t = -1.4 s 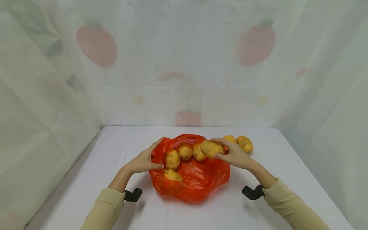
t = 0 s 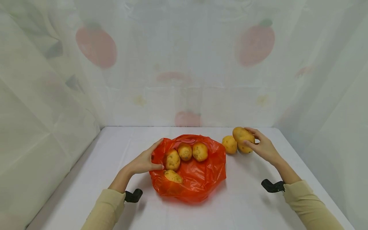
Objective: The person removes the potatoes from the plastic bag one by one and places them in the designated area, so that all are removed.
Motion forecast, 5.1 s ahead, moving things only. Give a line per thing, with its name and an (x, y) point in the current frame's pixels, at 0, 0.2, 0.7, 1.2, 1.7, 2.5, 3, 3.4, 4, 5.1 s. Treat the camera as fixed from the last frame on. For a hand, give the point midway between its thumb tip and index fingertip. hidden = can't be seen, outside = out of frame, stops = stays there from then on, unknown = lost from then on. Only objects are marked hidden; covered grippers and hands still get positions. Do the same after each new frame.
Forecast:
oblong yellow potato: (244, 136) (248, 135) (256, 136) (260, 138) (262, 141) (263, 144) stops
right hand: (241, 135) (245, 135) (254, 134) (258, 136) (260, 137) (260, 142) (258, 142) (258, 142) (258, 142) (250, 137)

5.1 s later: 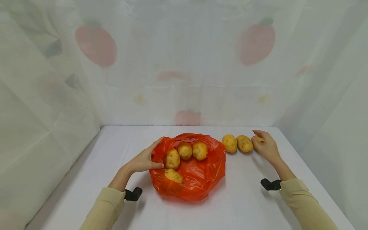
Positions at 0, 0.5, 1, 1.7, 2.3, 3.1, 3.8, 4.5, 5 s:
right hand: (250, 136) (235, 134) (220, 137) (199, 150) (186, 162) (175, 175) (169, 179) stops

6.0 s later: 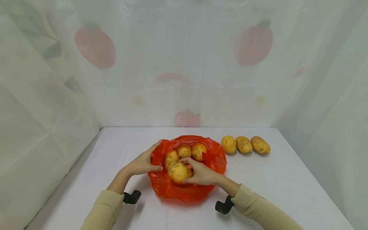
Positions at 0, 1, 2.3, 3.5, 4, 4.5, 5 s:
large speckled yellow potato: (180, 172) (195, 158) (226, 147) (237, 155) (238, 160) (240, 161) (242, 160)
right hand: (176, 172) (193, 159) (226, 148) (237, 155) (237, 159) (238, 160) (241, 160)

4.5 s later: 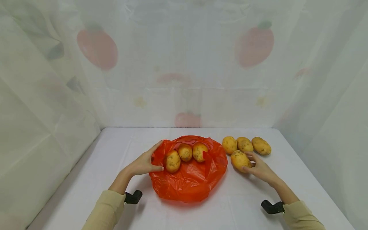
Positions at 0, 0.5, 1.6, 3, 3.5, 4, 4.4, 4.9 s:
right hand: (240, 161) (242, 160) (241, 160) (227, 147) (208, 146) (199, 146) (195, 148) (195, 149)

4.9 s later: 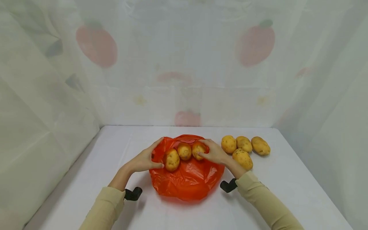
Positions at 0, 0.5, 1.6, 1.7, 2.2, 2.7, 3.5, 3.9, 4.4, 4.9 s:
oval spotted yellow potato: (199, 151) (199, 151) (199, 150) (199, 150) (200, 150) (201, 147) (204, 143) (210, 141) (220, 138) (233, 137)
right hand: (194, 148) (194, 148) (194, 150) (194, 150) (195, 149) (196, 147) (200, 144) (207, 141) (218, 139) (232, 139)

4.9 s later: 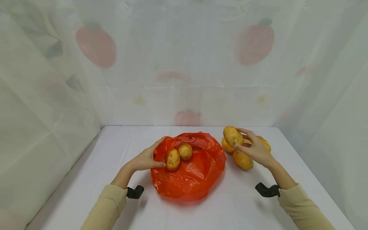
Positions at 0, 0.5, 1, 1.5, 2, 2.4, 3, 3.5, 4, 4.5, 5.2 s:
oval spotted yellow potato: (233, 137) (245, 139) (253, 142) (258, 150) (262, 156) (261, 158) stops
right hand: (232, 138) (244, 140) (252, 143) (258, 149) (261, 155) (260, 158) (259, 160) (258, 160) (261, 157) (258, 152) (241, 148)

